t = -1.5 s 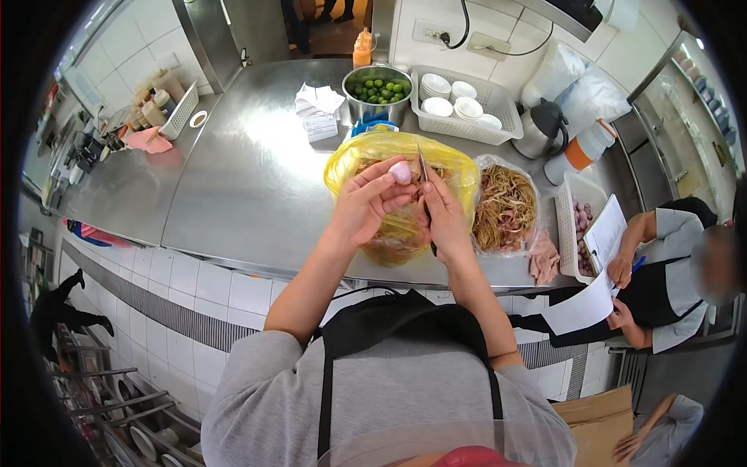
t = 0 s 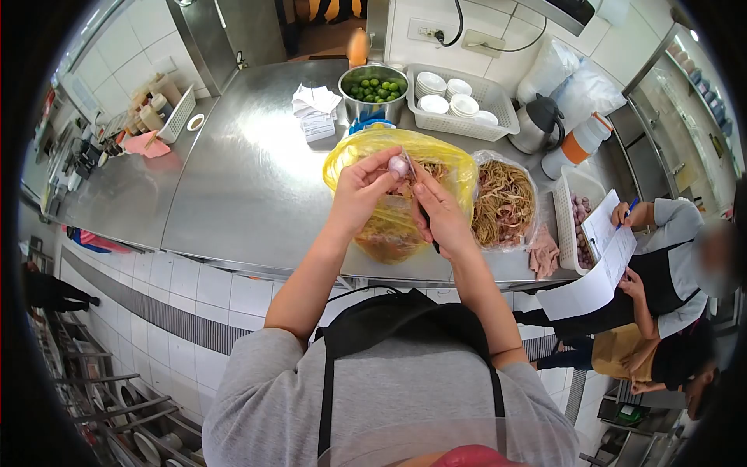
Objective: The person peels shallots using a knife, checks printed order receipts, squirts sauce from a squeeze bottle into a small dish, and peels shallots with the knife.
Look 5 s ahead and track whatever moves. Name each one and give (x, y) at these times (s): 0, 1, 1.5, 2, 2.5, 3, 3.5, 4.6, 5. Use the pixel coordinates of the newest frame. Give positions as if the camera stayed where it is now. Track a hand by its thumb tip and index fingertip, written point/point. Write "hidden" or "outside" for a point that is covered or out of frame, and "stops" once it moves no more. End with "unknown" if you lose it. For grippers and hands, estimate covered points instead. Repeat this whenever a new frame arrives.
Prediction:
black-handled paring knife: (420, 201) (427, 195) (442, 186) (410, 180) (414, 189) (421, 196) (444, 188) (423, 196) (428, 192)
large purple shallot: (399, 166) (397, 161) (386, 152) (389, 156) (394, 163) (396, 166) (378, 158) (392, 170) (384, 163)
left hand: (394, 170)/(399, 148) (388, 164)/(395, 143) (376, 155)/(383, 136) (389, 162)/(388, 140) (396, 169)/(395, 147) (393, 169)/(396, 148) (369, 159)/(380, 138) (385, 175)/(391, 150) (374, 165)/(379, 145)
right hand: (416, 183)/(409, 160) (430, 177)/(412, 159) (442, 169)/(430, 148) (411, 179)/(407, 149) (416, 190)/(410, 159) (421, 183)/(412, 159) (441, 174)/(431, 151) (419, 177)/(411, 155) (427, 176)/(418, 151)

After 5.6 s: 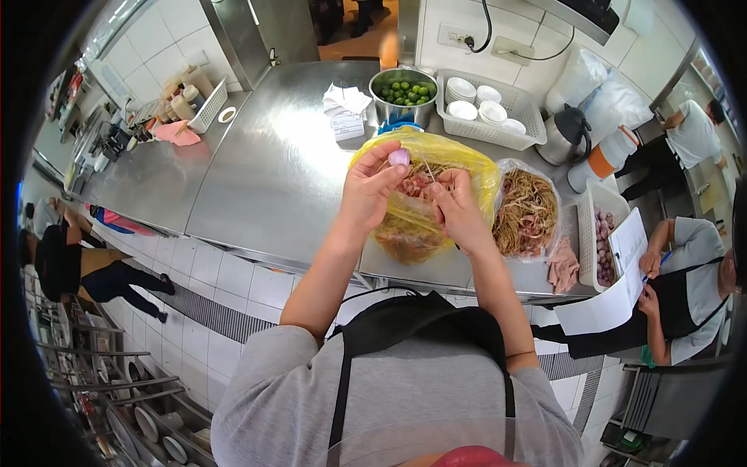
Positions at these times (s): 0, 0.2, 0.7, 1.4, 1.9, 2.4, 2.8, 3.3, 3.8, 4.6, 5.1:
black-handled paring knife: (437, 187) (432, 196) (427, 200) (449, 185) (424, 189) (432, 188) (417, 191) (445, 184) (430, 190) (442, 162) (528, 202)
large purple shallot: (399, 158) (400, 157) (405, 161) (393, 157) (402, 162) (395, 164) (397, 173) (382, 166) (406, 164) (380, 180) (484, 207)
left hand: (399, 164)/(396, 142) (400, 161)/(396, 141) (403, 169)/(396, 147) (383, 160)/(390, 142) (398, 168)/(399, 146) (393, 170)/(391, 146) (397, 179)/(393, 154) (371, 168)/(381, 147) (390, 164)/(397, 146) (369, 183)/(376, 160) (481, 215)/(483, 182)
right hand: (436, 179)/(433, 174) (433, 176)/(422, 160) (427, 185)/(418, 159) (447, 176)/(443, 151) (424, 188)/(416, 157) (427, 185)/(418, 156) (416, 191)/(410, 162) (439, 180)/(435, 156) (429, 188)/(421, 158) (427, 172)/(438, 171) (512, 205)/(508, 206)

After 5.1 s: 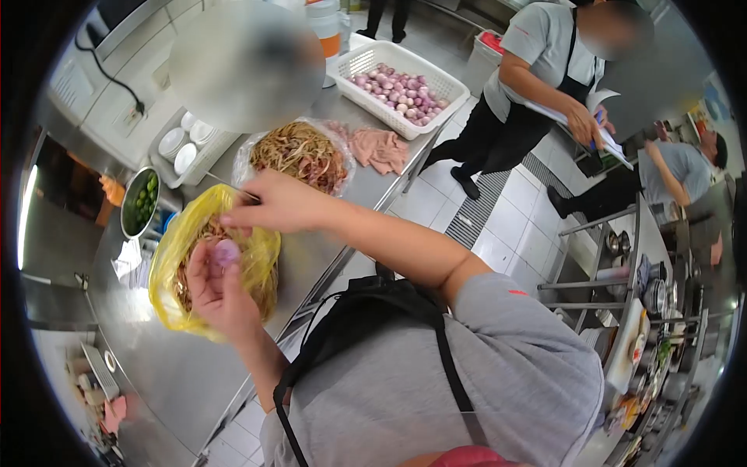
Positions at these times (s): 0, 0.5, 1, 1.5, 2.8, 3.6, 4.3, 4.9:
black-handled paring knife: (247, 196) (308, 150) (345, 127) (356, 130) (355, 128) (342, 173) (256, 205) (240, 223)
large purple shallot: (225, 252) (420, 140) hidden hidden hidden hidden hidden hidden
small pale shallot: hidden hidden hidden hidden hidden (303, 162) (217, 209) (192, 245)
left hand: (230, 260)/(203, 239) (338, 194)/(338, 177) (331, 157)/(331, 153) (339, 136)/(332, 130) (337, 147)/(332, 145) (298, 165)/(289, 156) (221, 212)/(203, 202) (187, 250)/(178, 242)
right hand: (235, 224)/(241, 219) (412, 138)/(417, 131) (347, 141)/(343, 124) (353, 138)/(349, 130) (351, 138)/(343, 124) (330, 159)/(309, 160) (236, 190)/(225, 201) (220, 210)/(211, 217)

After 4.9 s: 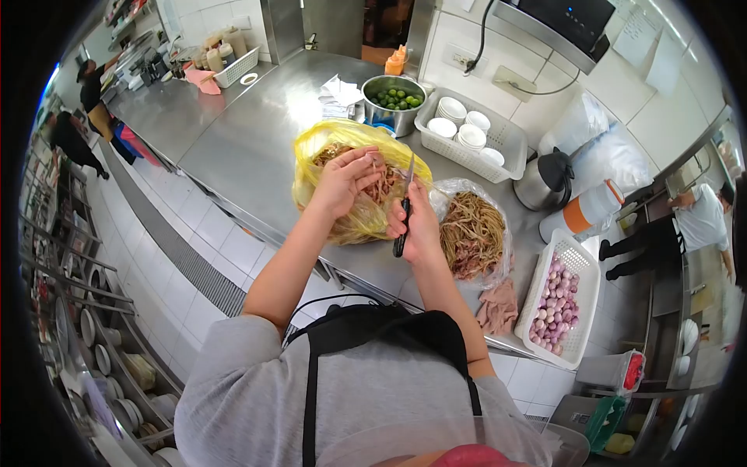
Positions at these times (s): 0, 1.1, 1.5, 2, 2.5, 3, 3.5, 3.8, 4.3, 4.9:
black-handled paring knife: (405, 202) (357, 186) (341, 187) (365, 193) (342, 173) (353, 189) (343, 183) (354, 185) (359, 187) (351, 178)
small pale shallot: (376, 160) (349, 159) (339, 157) (337, 149) (338, 150) (335, 144) (344, 150) stops
left hand: (370, 156)/(375, 146) (344, 163)/(350, 147) (331, 154)/(342, 144) (326, 145)/(342, 139) (333, 150)/(342, 140) (323, 141)/(339, 132) (338, 151)/(346, 139) (334, 147)/(346, 137) (338, 145)/(351, 135) (340, 149)/(353, 137)
right hand: (412, 181)/(404, 173) (363, 164)/(353, 165) (350, 167)/(341, 166) (366, 171)/(371, 160) (339, 167)/(349, 147) (356, 164)/(365, 147) (341, 168)/(354, 148) (355, 164)/(365, 145) (357, 167)/(370, 151) (350, 165)/(360, 146)

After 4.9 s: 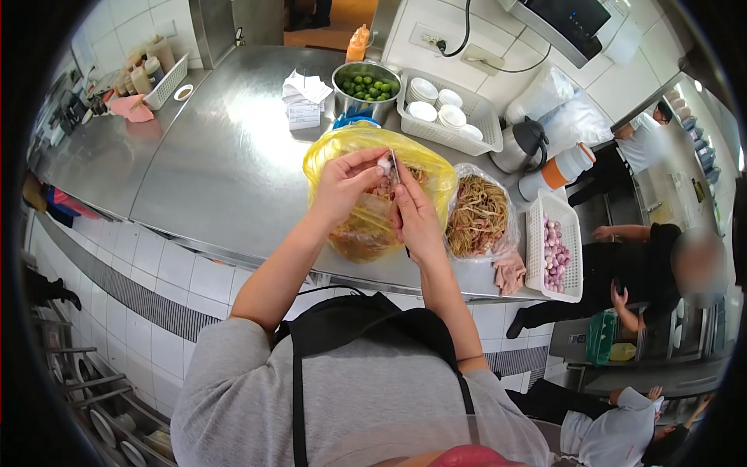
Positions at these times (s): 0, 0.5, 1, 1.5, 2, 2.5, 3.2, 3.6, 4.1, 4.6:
black-handled paring knife: (399, 196) (405, 204) (408, 198) (415, 173) (419, 172) (420, 168) (425, 175) (434, 177) (450, 188) (490, 209)
small pale shallot: (384, 165) (380, 161) (384, 161) (374, 163) (378, 156) (371, 156) (377, 167) (379, 169) (420, 179) hidden
left hand: (380, 166)/(385, 148) (373, 158)/(383, 145) (376, 159)/(383, 143) (376, 155)/(379, 134) (375, 153)/(380, 139) (362, 156)/(373, 137) (378, 169)/(372, 136) (380, 177)/(376, 139) (394, 177)/(395, 145) (429, 165)/(433, 155)
right hand: (399, 183)/(396, 158) (404, 184)/(405, 156) (407, 179)/(401, 156) (414, 170)/(409, 171) (394, 167)/(398, 168) (400, 165)/(410, 171) (400, 181)/(405, 181) (404, 178)/(412, 169) (428, 179)/(430, 178) (553, 240)/(554, 241)

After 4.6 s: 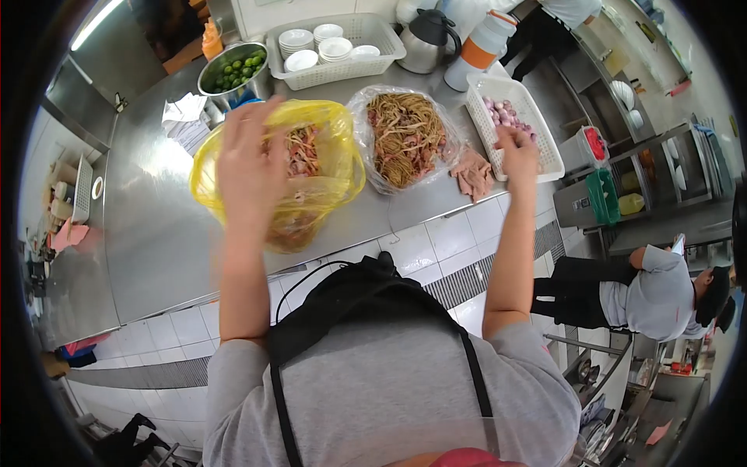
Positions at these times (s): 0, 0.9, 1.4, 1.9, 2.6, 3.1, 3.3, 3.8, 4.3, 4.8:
black-handled paring knife: (403, 126) (474, 125) (469, 149) (445, 184) (430, 176) (443, 170) (444, 153) (331, 154) (279, 150) (283, 155)
small reddish shallot: hidden hidden hidden (405, 156) (407, 156) (407, 142) (404, 133) (292, 131) (229, 141) (239, 142)
clear plastic bag of unpeeled shallots: (403, 138) (388, 123) (405, 139) stops
left hand: (288, 127)/(287, 114) (437, 134)/(443, 126) (419, 165)/(428, 155) (403, 157)/(397, 146) (408, 161)/(405, 146) (408, 145)/(402, 131) (405, 137)/(395, 117) (302, 135)/(286, 117) (225, 138)/(224, 117) (237, 147)/(237, 128)
right hand: (499, 126)/(503, 126) (468, 129)/(467, 120) (465, 154)/(469, 147) (443, 164)/(425, 157) (425, 155)/(417, 156) (437, 149)/(425, 148) (444, 141)/(423, 126) (323, 132)/(303, 125) (271, 126)/(260, 129) (276, 130)/(265, 132)

